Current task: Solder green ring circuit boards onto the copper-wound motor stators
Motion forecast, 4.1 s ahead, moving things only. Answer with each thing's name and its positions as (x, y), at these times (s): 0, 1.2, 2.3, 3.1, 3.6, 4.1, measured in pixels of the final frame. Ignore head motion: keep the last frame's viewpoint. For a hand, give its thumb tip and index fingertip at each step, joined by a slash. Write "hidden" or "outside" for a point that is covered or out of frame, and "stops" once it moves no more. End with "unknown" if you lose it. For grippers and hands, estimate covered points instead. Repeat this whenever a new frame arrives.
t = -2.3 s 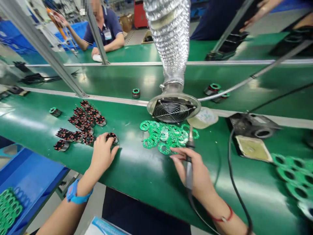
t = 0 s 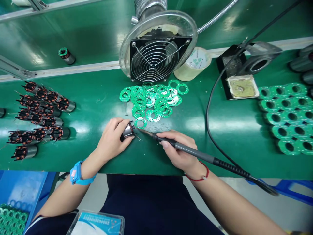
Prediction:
soldering iron: (188, 150) (165, 145) (156, 146) (153, 145) (160, 145) (159, 144)
copper-wound motor stator: (127, 131) (123, 131) (136, 135) (135, 133) (144, 134) (143, 136)
green ring circuit board: (141, 123) (143, 128) (147, 137) (142, 132) (145, 133) (143, 136)
left hand: (132, 135)/(132, 122) (132, 136)/(127, 125) (125, 138)/(135, 125) (131, 138)/(140, 126) (146, 139)/(149, 129) (141, 142)/(148, 134)
right hand: (163, 140)/(157, 138) (150, 136)/(148, 124) (142, 147)/(141, 127) (138, 139)/(139, 121) (150, 139)/(148, 123) (151, 138)/(149, 126)

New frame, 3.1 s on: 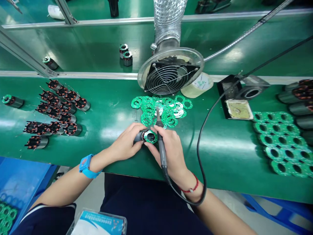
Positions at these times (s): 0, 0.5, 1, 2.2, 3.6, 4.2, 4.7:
copper-wound motor stator: (145, 136) (153, 138) (152, 140) (150, 133) (149, 132) stops
green ring circuit board: (151, 137) (153, 138) (151, 140) (149, 132) stops
left hand: (141, 141)/(151, 131) (155, 144)/(158, 135) (150, 145)/(157, 139) (148, 131)/(144, 131) (139, 129)/(139, 131) (141, 130)/(142, 133) (141, 129)/(140, 131)
right hand: (147, 142)/(151, 126) (158, 144)/(159, 128) (159, 143)/(160, 131) (150, 140)/(149, 126) (151, 138)/(146, 123) (150, 138)/(149, 123) (153, 139)/(148, 127)

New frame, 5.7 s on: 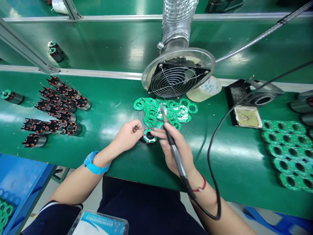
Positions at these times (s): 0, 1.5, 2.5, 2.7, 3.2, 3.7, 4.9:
soldering iron: (175, 150) (177, 158) (190, 175) (190, 167) (169, 145) (167, 151) (212, 115)
copper-wound motor stator: (149, 136) (149, 136) (148, 136) (148, 136) (146, 135) (151, 136) (143, 125)
green ring circuit board: (150, 136) (150, 135) (149, 135) (148, 134) (148, 135) (151, 135) (143, 123)
left hand: (141, 131)/(141, 133) (143, 132)/(141, 134) (142, 132)/(140, 136) (141, 132)/(140, 137) (143, 138)/(145, 127) (151, 142)/(154, 130) (147, 129)/(149, 115)
right hand: (159, 142)/(160, 125) (161, 145)/(160, 133) (168, 159)/(162, 151) (169, 153)/(172, 140) (154, 139)/(158, 125) (154, 142)/(157, 130) (204, 105)/(200, 99)

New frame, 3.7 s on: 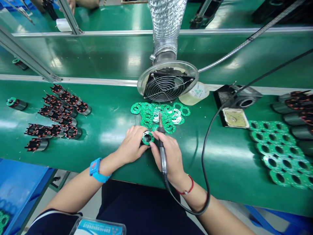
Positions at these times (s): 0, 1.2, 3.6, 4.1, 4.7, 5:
soldering iron: (162, 151) (201, 117) (218, 132) (203, 136) (161, 150) (175, 141)
copper-wound motor stator: (148, 138) (141, 128) (74, 64) stops
green ring circuit board: (148, 138) (141, 127) (71, 59) stops
copper-wound motor stator: (72, 133) (72, 133) hidden (96, 141) (140, 149) (140, 138)
left hand: (148, 144)/(150, 133) (144, 131)/(145, 119) (65, 174)/(66, 157) (97, 146)/(99, 140) (141, 160)/(141, 144) (141, 146)/(145, 131)
right hand: (150, 143)/(152, 132) (193, 109)/(190, 104) (209, 123)/(204, 108) (186, 125)/(187, 114) (153, 145)/(151, 136) (167, 136)/(169, 125)

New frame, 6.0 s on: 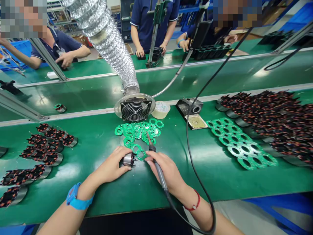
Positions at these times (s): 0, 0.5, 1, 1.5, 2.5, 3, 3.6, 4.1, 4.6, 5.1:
soldering iron: (157, 166) (150, 164) (178, 179) (183, 179) (182, 182) (175, 183) (161, 166) (143, 170) (149, 173) (150, 164)
copper-wound motor stator: (128, 160) (127, 153) (131, 163) (133, 162) (132, 162) (132, 163) (131, 163) (133, 164) (134, 165) (134, 158)
green ring circuit board: (141, 155) (141, 159) (143, 158) (143, 158) (143, 158) (143, 158) (141, 154) (138, 167) (141, 168) (143, 159)
left hand: (131, 167)/(134, 153) (129, 159)/(129, 146) (133, 171)/(135, 155) (135, 171)/(136, 156) (135, 170)/(136, 156) (135, 170)/(137, 156) (133, 172)/(135, 153) (128, 168)/(135, 157) (130, 166)/(127, 166) (124, 156)/(127, 158)
right hand: (148, 161)/(143, 153) (147, 162)/(140, 154) (163, 171)/(160, 170) (167, 171)/(162, 171) (164, 172)/(160, 171) (162, 171)/(156, 161) (148, 155)/(149, 148) (136, 172)/(133, 156) (140, 175)/(138, 158) (145, 164)/(139, 149)

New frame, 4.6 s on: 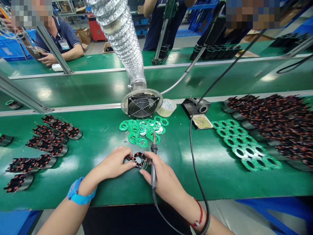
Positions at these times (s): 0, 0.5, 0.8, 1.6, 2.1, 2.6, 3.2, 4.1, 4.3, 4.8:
soldering iron: (154, 168) (156, 160) (148, 152) (155, 160) (155, 160) (155, 162) (147, 159) (146, 164) (147, 164) (172, 160)
copper-wound motor stator: (139, 160) (139, 154) (136, 150) (140, 155) (139, 156) (139, 156) (136, 155) stops
green ring circuit board: (146, 163) (149, 155) (141, 147) (140, 154) (139, 155) (139, 155) (136, 154) stops
left hand: (135, 161)/(132, 161) (130, 151)/(132, 153) (133, 153)/(138, 144) (144, 158)/(146, 149) (137, 162)/(147, 153) (140, 160)/(144, 149) (130, 164)/(135, 147) (133, 149)/(134, 151) (132, 149)/(131, 151) (131, 145)/(130, 148)
right hand: (145, 170)/(144, 154) (150, 160)/(145, 145) (143, 151)/(138, 138) (148, 156)/(145, 145) (148, 158)/(149, 144) (147, 159)/(146, 148) (141, 159)/(135, 147) (138, 162)/(135, 148) (139, 159)/(134, 148) (158, 156)/(152, 150)

